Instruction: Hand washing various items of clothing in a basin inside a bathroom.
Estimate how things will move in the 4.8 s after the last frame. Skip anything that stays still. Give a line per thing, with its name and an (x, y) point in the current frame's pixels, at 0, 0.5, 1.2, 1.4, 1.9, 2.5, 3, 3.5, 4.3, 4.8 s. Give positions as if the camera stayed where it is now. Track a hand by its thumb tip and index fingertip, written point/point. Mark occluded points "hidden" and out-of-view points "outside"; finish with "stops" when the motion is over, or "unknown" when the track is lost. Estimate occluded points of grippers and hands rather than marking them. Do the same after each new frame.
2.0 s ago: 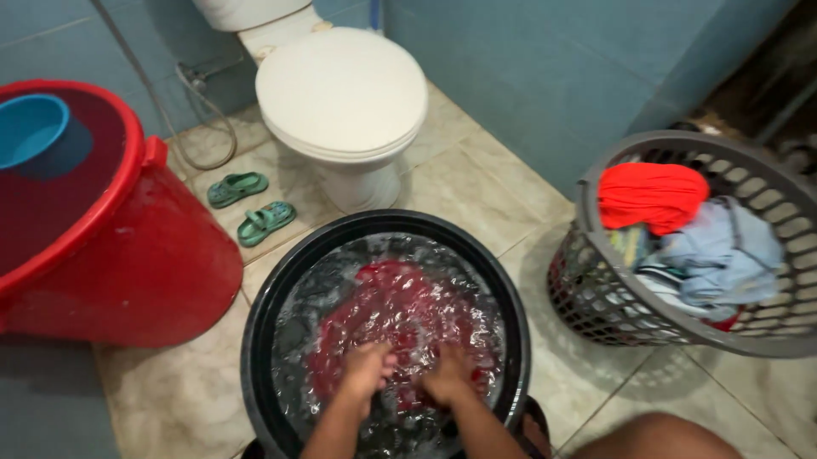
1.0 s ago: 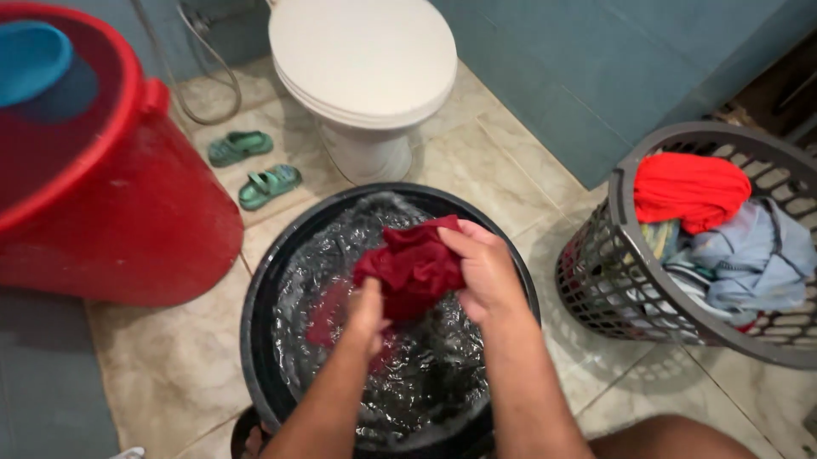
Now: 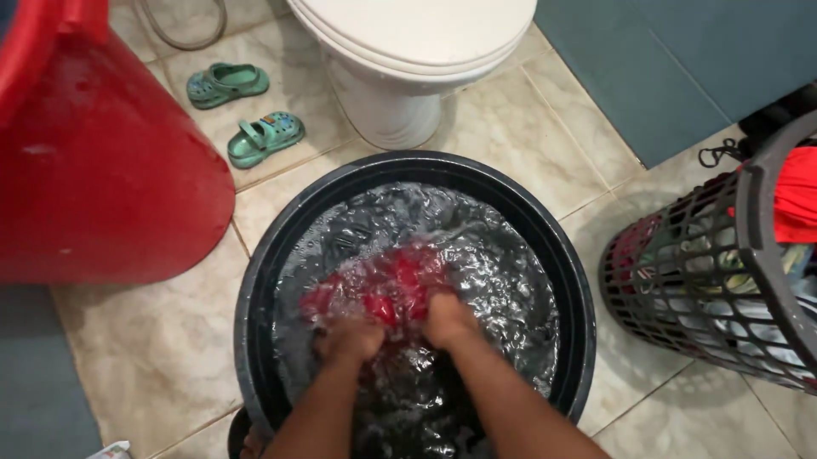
maroon garment: (383, 291) (413, 304) (442, 249) (453, 268) (498, 294) (510, 390) (489, 315) (521, 300) (561, 243) outside
left hand: (383, 323)/(358, 318) (411, 351)/(329, 311) (423, 239)/(398, 201) (430, 239)/(430, 210) (451, 350)/(451, 326) (430, 297)/(490, 301) (426, 275)/(469, 259) (464, 248)/(502, 211) (473, 199)/(519, 208) (438, 261)/(461, 278)
right hand: (422, 320)/(432, 287) (403, 214)/(423, 238) (633, 246)/(591, 247) (588, 285)/(490, 274) (618, 277)/(574, 261) (592, 345)/(547, 327) (550, 302)/(511, 289) (656, 284)/(553, 250) (682, 268)/(638, 222) (792, 275)/outside

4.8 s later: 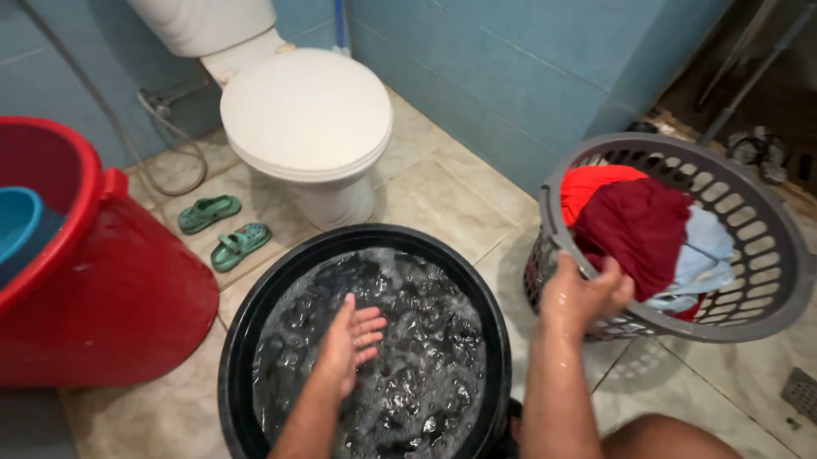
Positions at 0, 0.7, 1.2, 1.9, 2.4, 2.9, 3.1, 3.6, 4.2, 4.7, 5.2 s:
black garment: hidden hidden (389, 405) (371, 329) (365, 329) (355, 362) (376, 354) (376, 297) (385, 320) (574, 204) (747, 253)
left hand: (348, 296)/(378, 309) (343, 366)/(344, 381) (318, 402)/(323, 397) (315, 325)/(333, 318) (310, 328)/(334, 321) (299, 318)/(350, 317) (316, 309)/(350, 310) (314, 292)/(337, 278) (351, 276)/(361, 289) (380, 256)/(387, 266) (399, 273)/(423, 296)
right hand: (565, 249)/(610, 260) (380, 398)/(418, 346) (363, 356)/(368, 359) (409, 288)/(407, 302) (414, 284)/(374, 301) (350, 322)/(341, 331) (381, 309)/(353, 321) (440, 283)/(409, 264) (391, 290)/(370, 309) (661, 256)/(629, 214) (552, 258)/(521, 250)

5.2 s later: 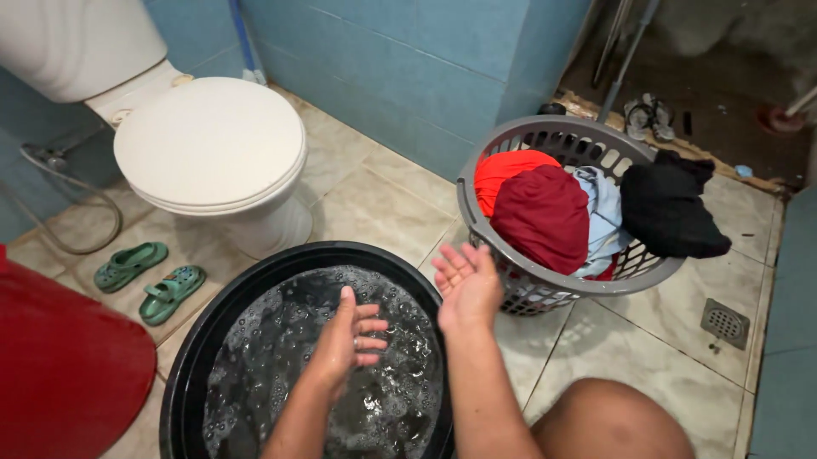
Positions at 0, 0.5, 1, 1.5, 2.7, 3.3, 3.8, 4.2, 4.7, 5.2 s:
dark gray garment: hidden hidden (318, 308) (343, 370) (320, 344) (324, 371) (283, 320) (316, 336) (326, 351) (322, 378)
left hand: (345, 291)/(377, 308) (317, 359)/(326, 367) (300, 375)/(276, 361) (295, 390)/(282, 394) (286, 337)/(250, 356) (313, 389)/(289, 375) (323, 339)/(268, 325) (291, 342)/(299, 329) (303, 359)/(324, 355) (254, 341)/(318, 340)
right hand: (491, 248)/(464, 244) (371, 325)/(366, 324) (306, 378)/(301, 324) (329, 347)/(336, 352) (349, 305)/(375, 277) (348, 367)/(367, 342) (219, 297)/(232, 310) (366, 303)/(385, 303) (359, 308)/(338, 319) (332, 319)/(325, 335)

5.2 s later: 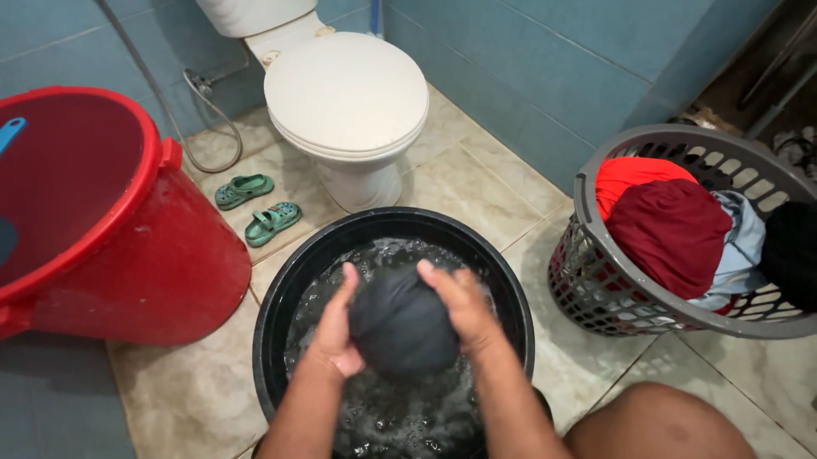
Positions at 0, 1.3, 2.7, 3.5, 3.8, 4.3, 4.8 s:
dark gray garment: (402, 321) (420, 300) (755, 252) stops
left hand: (352, 270)/(403, 287) (415, 257)/(424, 260) (418, 326)/(421, 325) (344, 359)/(346, 359) (336, 350)/(337, 355) (331, 360)/(329, 361) (286, 343)/(284, 346)
right hand: (427, 269)/(414, 283) (439, 263)/(419, 272) (635, 253)/(630, 246) (409, 352)/(454, 317) (389, 321)/(407, 293) (371, 385)/(384, 379) (366, 342)/(371, 334)

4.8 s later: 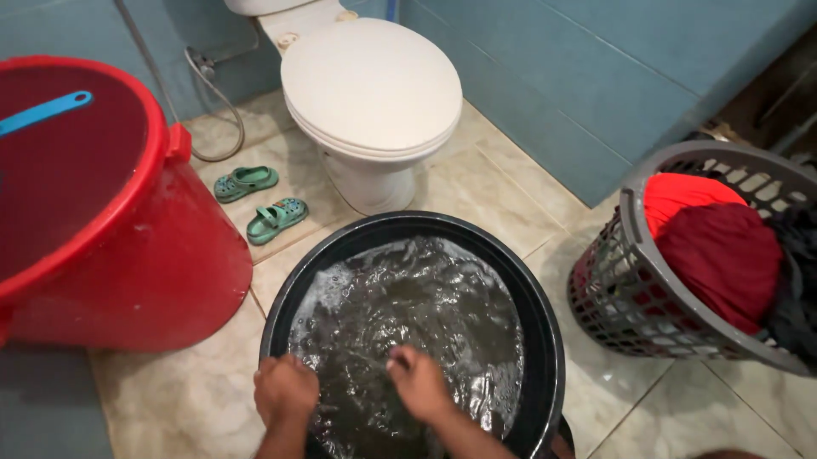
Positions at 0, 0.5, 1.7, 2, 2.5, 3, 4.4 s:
black plastic basin: (411, 347) (413, 355) (433, 347) (450, 342) (465, 329) (487, 322) (518, 368)
left hand: (299, 364)/(296, 366) (302, 361)/(259, 344) (295, 291)/(310, 303) (306, 276)/(320, 284) (333, 250)/(345, 248) (378, 228)/(393, 227) (412, 222)/(415, 229)
right hand: (388, 366)/(392, 356) (390, 335)/(397, 323) (441, 282)/(408, 286) (421, 406)/(427, 369) (462, 395)/(471, 339) (456, 281)/(458, 263) (506, 309)/(533, 324)

